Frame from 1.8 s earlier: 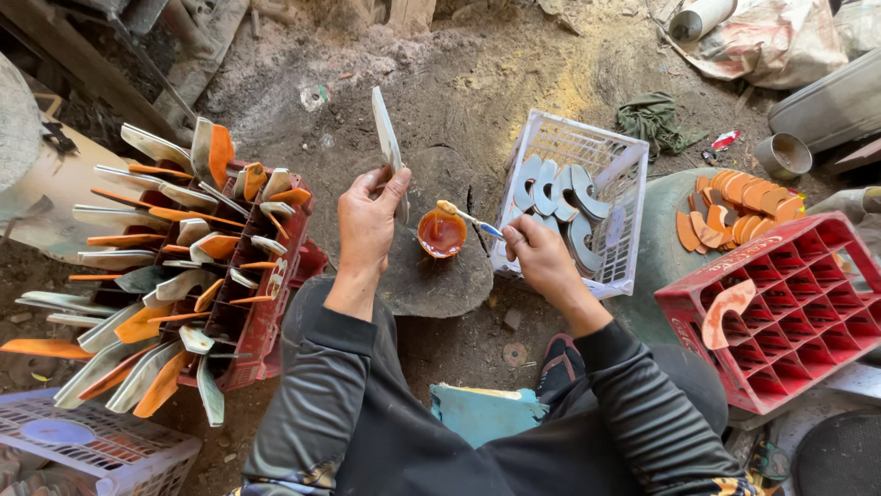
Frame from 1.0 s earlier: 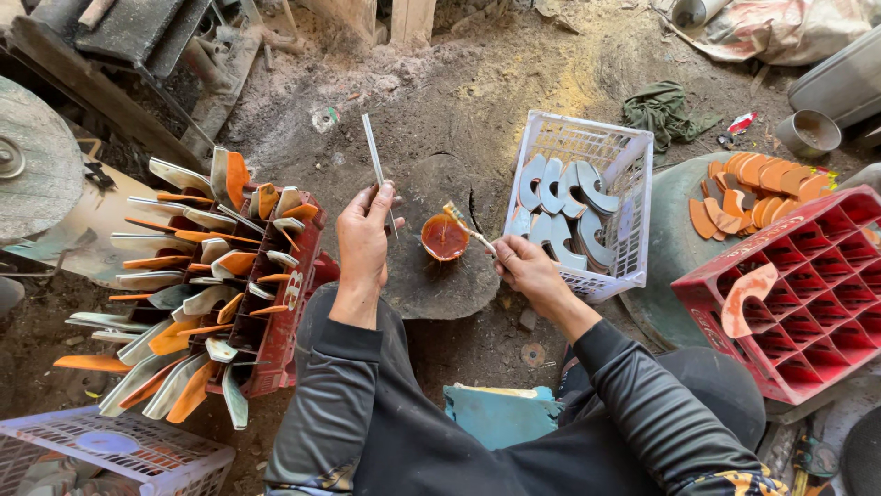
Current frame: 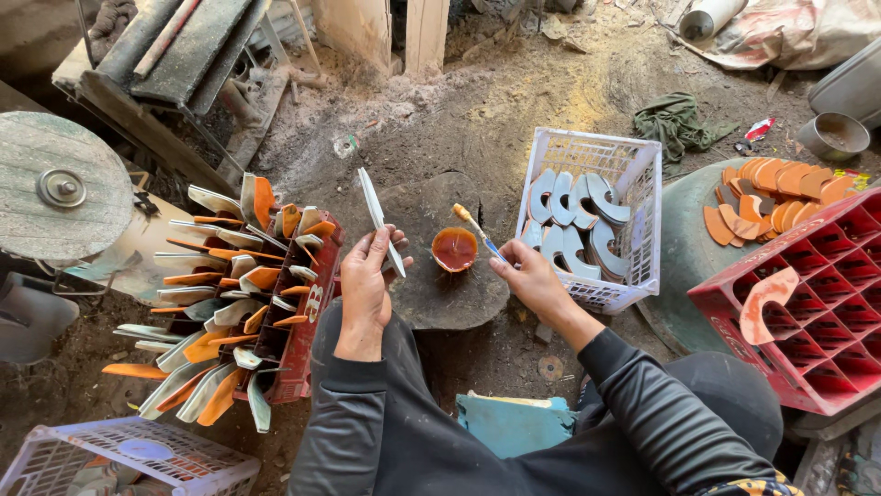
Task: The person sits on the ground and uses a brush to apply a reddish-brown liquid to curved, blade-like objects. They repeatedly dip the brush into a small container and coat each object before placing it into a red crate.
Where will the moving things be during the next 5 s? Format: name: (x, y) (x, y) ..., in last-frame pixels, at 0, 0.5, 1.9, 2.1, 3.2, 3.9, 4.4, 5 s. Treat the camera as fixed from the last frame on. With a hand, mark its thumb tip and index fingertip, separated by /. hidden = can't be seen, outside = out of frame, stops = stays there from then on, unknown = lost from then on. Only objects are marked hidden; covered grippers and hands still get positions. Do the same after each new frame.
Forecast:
grey curved blade-like piece: (380, 222) (380, 223) (389, 227) (388, 226) (429, 243) (474, 256) (476, 256) (476, 264)
blue-handled toothbrush: (483, 236) (478, 240) (476, 240) (478, 238) (498, 216) (547, 233) (528, 264) (529, 265)
left hand: (382, 232)/(393, 228) (382, 234)/(394, 229) (395, 238)/(403, 234) (393, 237)/(403, 234) (404, 244)/(433, 248) (447, 260)/(477, 277) (447, 256)/(477, 273) (449, 260)/(473, 284)
right hand: (493, 261)/(497, 263) (496, 258)/(498, 261) (493, 253)/(498, 256) (494, 253)/(498, 257) (511, 237)/(514, 235) (556, 266)/(560, 273) (548, 273)/(559, 278) (539, 274)/(550, 280)

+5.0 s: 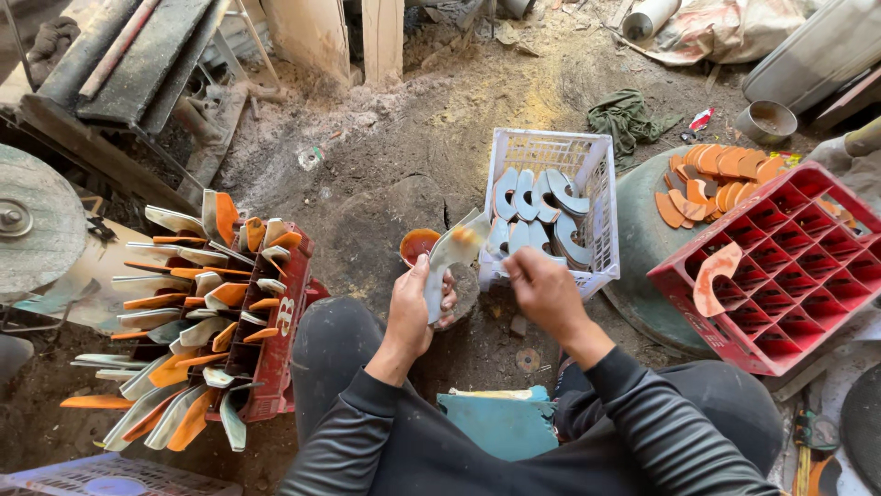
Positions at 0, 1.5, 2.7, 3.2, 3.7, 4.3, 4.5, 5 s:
grey curved blade-like piece: (445, 258) (438, 250) (439, 253) (434, 254) (438, 256) (428, 254) (414, 249) (385, 241)
blue-handled toothbrush: (496, 255) (508, 232) (466, 272) (496, 242) (471, 267) (495, 249) (517, 218) (455, 247)
left hand: (418, 255)/(444, 277) (412, 255)/(436, 273) (410, 251)/(436, 266) (409, 255)/(432, 270) (411, 255)/(434, 277) (402, 255)/(428, 271) (385, 248)/(417, 271) (374, 254)/(394, 256)
right hand: (506, 263)/(517, 269) (525, 250)/(534, 256) (488, 281)/(499, 284) (504, 263)/(516, 273) (494, 274)/(502, 280) (506, 262)/(515, 268) (533, 234)/(538, 238) (471, 256)/(480, 253)

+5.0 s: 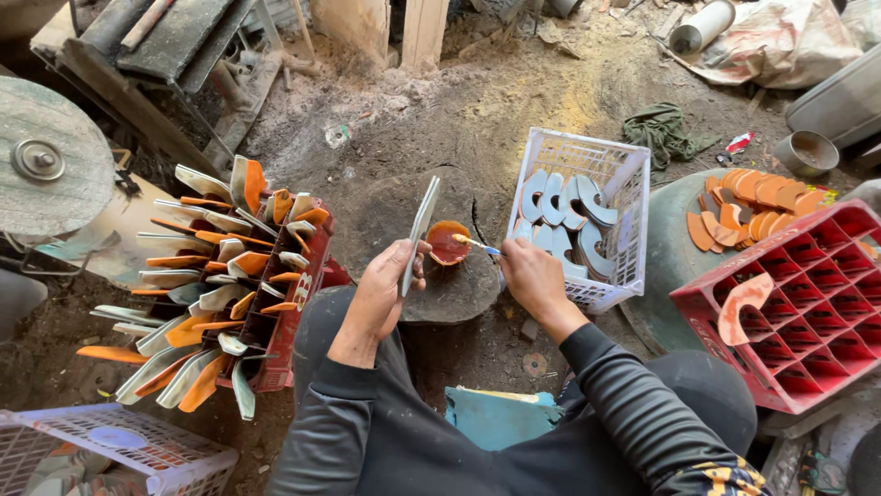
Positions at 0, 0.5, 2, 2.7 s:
grey curved blade-like piece: (418, 234) (409, 220) (396, 217) (392, 217)
left hand: (406, 246)/(425, 251) (415, 257)/(404, 243) (404, 250)/(384, 232) (396, 248)/(377, 230)
right hand: (499, 258)/(508, 256) (486, 245)/(495, 250) (495, 247)/(496, 256) (491, 253)/(496, 257)

